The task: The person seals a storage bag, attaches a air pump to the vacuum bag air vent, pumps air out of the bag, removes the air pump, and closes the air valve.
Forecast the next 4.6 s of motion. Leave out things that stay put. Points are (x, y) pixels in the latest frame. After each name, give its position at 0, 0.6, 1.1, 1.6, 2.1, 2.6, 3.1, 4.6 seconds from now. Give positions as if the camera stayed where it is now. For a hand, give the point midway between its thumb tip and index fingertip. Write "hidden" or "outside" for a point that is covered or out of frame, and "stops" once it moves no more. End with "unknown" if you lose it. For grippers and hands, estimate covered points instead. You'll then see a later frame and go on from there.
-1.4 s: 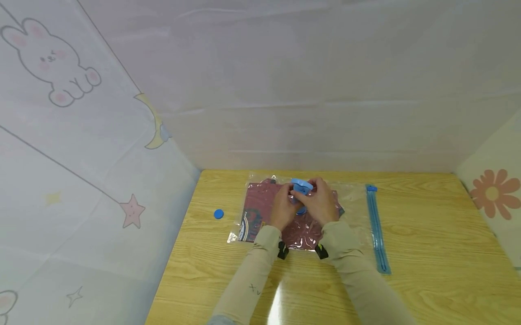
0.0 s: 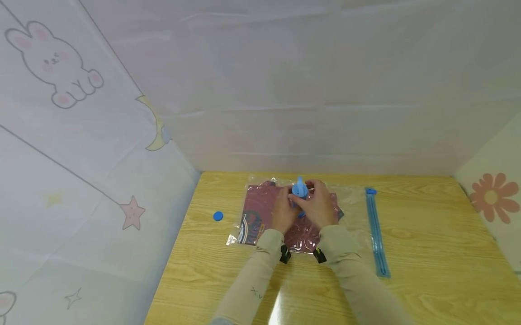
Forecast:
blue hand air pump: (300, 198) (300, 197) (300, 198) (301, 198) (300, 198) (300, 199) (301, 199) (310, 215)
left hand: (304, 194) (304, 195) (305, 195) (302, 197) (304, 197) (304, 198) (305, 197) (309, 211)
right hand: (303, 189) (302, 188) (306, 187) (304, 190) (304, 189) (303, 189) (303, 189) (325, 199)

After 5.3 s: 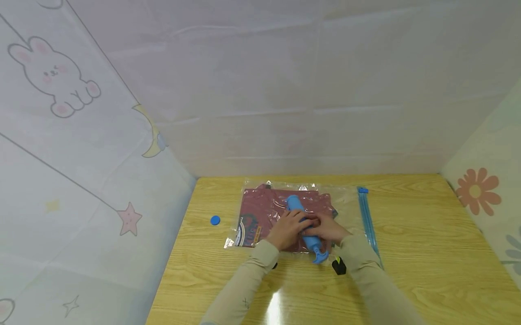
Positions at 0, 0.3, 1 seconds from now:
blue hand air pump: (304, 225) (306, 227) (348, 224)
left hand: (314, 228) (316, 230) (282, 226)
right hand: (308, 225) (308, 227) (354, 225)

